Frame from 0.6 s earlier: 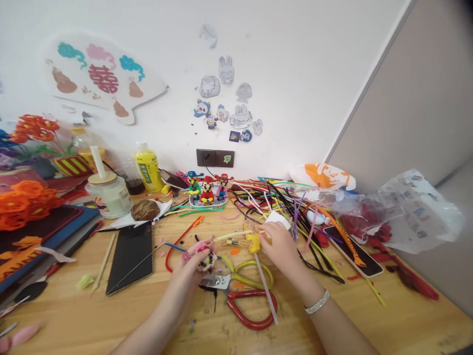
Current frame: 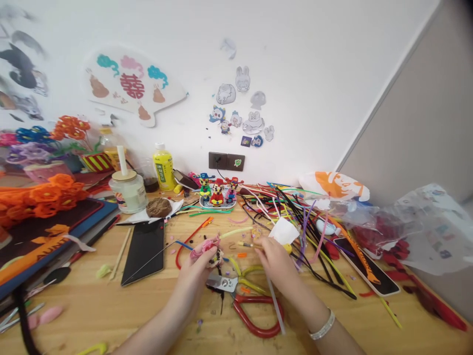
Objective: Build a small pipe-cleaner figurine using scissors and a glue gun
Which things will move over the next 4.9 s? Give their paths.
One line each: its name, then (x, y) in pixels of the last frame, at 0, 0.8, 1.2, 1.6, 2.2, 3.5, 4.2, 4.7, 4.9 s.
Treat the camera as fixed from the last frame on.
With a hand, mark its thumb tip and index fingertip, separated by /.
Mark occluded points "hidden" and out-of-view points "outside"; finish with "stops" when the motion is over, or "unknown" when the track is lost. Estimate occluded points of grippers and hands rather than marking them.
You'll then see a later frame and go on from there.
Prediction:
pipe-cleaner figurine head with pink hat: (211, 253) (222, 258) (227, 265) (228, 266) (228, 267) (227, 268) (224, 258) (221, 258) (216, 256)
pale yellow pipe cleaner: (234, 232) (252, 242) (256, 242) (259, 244) (258, 245) (257, 247) (250, 228) (239, 223) (234, 220)
yellow glue gun: (257, 237) (269, 247) stops
left hand: (220, 246)/(221, 238) (233, 256)/(231, 251) (238, 263)/(237, 258) (239, 265)/(239, 263) (241, 264)/(239, 262) (240, 263)/(241, 262) (229, 251)/(228, 247) (223, 248)/(223, 243) (218, 243)/(218, 240)
right hand: (256, 249)/(252, 247) (244, 260)/(240, 263) (248, 255)/(252, 272) (250, 257)/(242, 263) (248, 257)/(242, 266) (247, 257)/(250, 272) (247, 254)/(239, 247) (281, 236)/(277, 236) (255, 269)/(249, 258)

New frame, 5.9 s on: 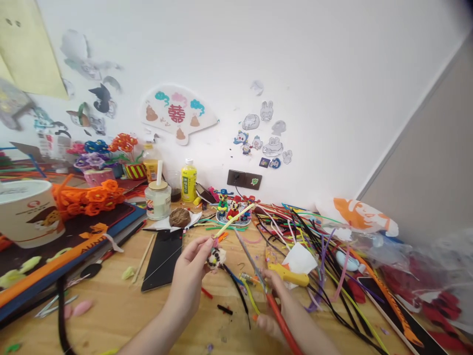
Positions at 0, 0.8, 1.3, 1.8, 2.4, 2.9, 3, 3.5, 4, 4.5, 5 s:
pipe-cleaner figurine head with pink hat: (216, 256) (230, 279) (231, 283) (235, 286) (235, 288) (238, 285) (240, 288) (247, 309) stops
pale yellow pipe cleaner: (234, 219) (257, 239) (259, 238) (265, 243) (259, 231) (220, 325) stops
scissors with red and yellow handles: (263, 289) (253, 293) (255, 291) (258, 292) (259, 297) (245, 298) (246, 300) (261, 312) stops
left hand: (214, 241)/(214, 239) (231, 259)/(230, 265) (233, 260)/(235, 264) (237, 264)/(239, 265) (238, 264)/(237, 272) (242, 264)/(241, 272) (244, 266)/(244, 274) (256, 292)/(257, 295) (256, 293)/(258, 296) (255, 291)/(257, 298) (252, 291)/(255, 297)
right hand: (256, 318)/(258, 277) (243, 320)/(254, 279) (249, 308)/(262, 273) (251, 308)/(262, 273) (250, 302)/(255, 289) (255, 305)/(248, 287) (258, 303)/(248, 288) (259, 289)/(254, 291) (255, 290)/(255, 294) stops

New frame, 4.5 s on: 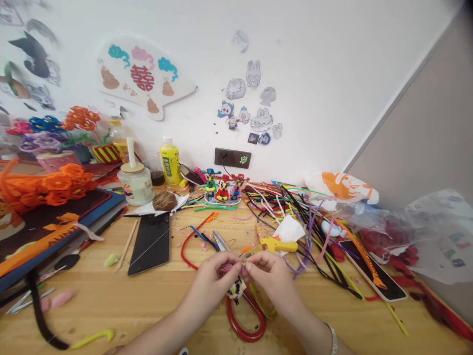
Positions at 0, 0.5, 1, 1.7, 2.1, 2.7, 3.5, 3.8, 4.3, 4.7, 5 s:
pipe-cleaner figurine head with pink hat: (236, 282) (236, 281) (237, 282) (237, 283) (236, 281) (237, 278) (235, 255) (234, 253) (215, 237) (208, 234) (210, 238)
pale yellow pipe cleaner: (212, 296) (212, 296) (212, 296) (212, 296) (212, 296) (212, 296) (212, 296) (212, 296) (212, 296) (204, 323) (228, 286)
left hand: (244, 265)/(246, 270) (241, 265)/(244, 269) (242, 267)/(245, 273) (243, 265)/(246, 271) (243, 260)/(243, 270) (242, 257)/(243, 258) (247, 261)/(240, 251) (244, 257)/(236, 252) (220, 235)/(215, 232) (213, 230)/(209, 228) (217, 232)/(214, 233)
right hand: (243, 263)/(245, 267) (243, 264)/(245, 269) (247, 260)/(246, 267) (248, 260)/(248, 266) (245, 261)/(244, 265) (247, 258)/(246, 263) (251, 249)/(248, 257) (250, 248)/(249, 258) (264, 243)/(255, 250) (205, 317)/(210, 314) (231, 271)/(228, 272)

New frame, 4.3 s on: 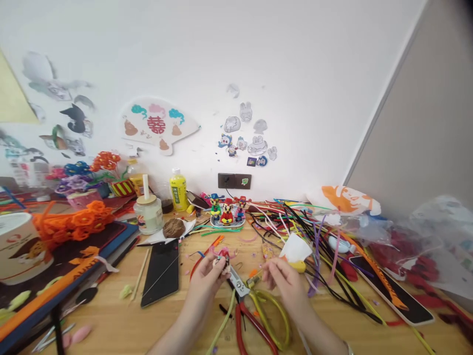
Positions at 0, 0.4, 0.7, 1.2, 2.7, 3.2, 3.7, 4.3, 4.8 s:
pale yellow pipe cleaner: (224, 321) outside (238, 315) (263, 266) (253, 271) (252, 267) (245, 279) (242, 276) (241, 289)
left hand: (226, 259)/(222, 256) (220, 254)/(216, 252) (224, 256)/(222, 257) (244, 278)/(231, 263) (239, 270)/(229, 262) (229, 264)/(226, 261) (227, 261)/(226, 259) (227, 262)/(226, 260) (235, 265)/(230, 264)
right hand: (269, 264)/(262, 272) (216, 350)/(222, 347) (239, 296)/(237, 298) (246, 284)/(241, 279) (269, 257)/(267, 261) (265, 264)/(263, 266) (256, 278)/(255, 283) (255, 283)/(253, 284) (248, 299)/(250, 299)

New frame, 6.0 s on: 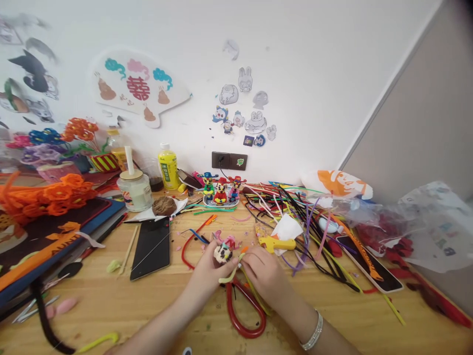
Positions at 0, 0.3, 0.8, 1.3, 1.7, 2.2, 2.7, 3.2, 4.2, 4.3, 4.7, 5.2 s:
pale yellow pipe cleaner: (231, 275) (233, 277) (236, 280) (234, 277) (238, 281) (234, 272) (240, 260) (238, 273) (234, 270) (233, 270) (234, 265) (235, 261)
left hand: (241, 256)/(231, 246) (245, 261)/(232, 251) (248, 264)/(239, 252) (244, 259)/(235, 247) (247, 262)/(239, 251) (243, 257)/(236, 251) (244, 261)/(234, 247) (242, 260)/(234, 249) (238, 257)/(230, 252) stops
right hand: (244, 262)/(241, 269) (244, 261)/(242, 270) (247, 263)/(246, 273) (245, 260)/(239, 260) (245, 260)/(241, 262) (244, 255)/(244, 251) (242, 260)/(241, 263) (241, 260)/(240, 266) (237, 261)/(235, 271) (238, 260)/(236, 271) (239, 261)/(240, 273) (238, 262)/(240, 275)

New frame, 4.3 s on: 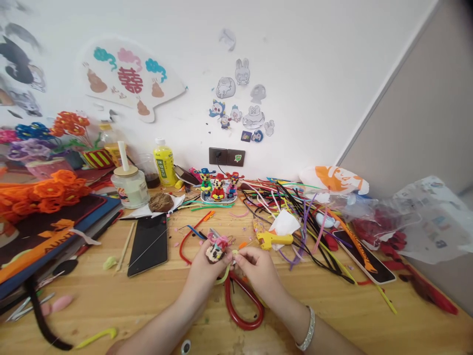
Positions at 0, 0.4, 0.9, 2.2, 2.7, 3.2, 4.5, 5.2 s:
pipe-cleaner figurine head with pink hat: (216, 249) (215, 249) (215, 250) (217, 248) (228, 255) (223, 247) stops
pale yellow pipe cleaner: (230, 265) (231, 261) (232, 256) (237, 252) (233, 269) (227, 289) stops
left hand: (235, 252)/(227, 248) (235, 253)/(227, 246) (232, 252)/(224, 245) (236, 250)/(226, 248) (243, 264)/(236, 257) (238, 249)/(229, 251) (231, 241)/(225, 243) (232, 242)/(225, 244)
right hand: (235, 256)/(233, 266) (237, 256)/(237, 268) (236, 257)/(238, 270) (240, 250)/(239, 258) (237, 253)/(235, 252) (275, 239)/(265, 229) (271, 231)/(271, 233) (270, 232)/(269, 232)

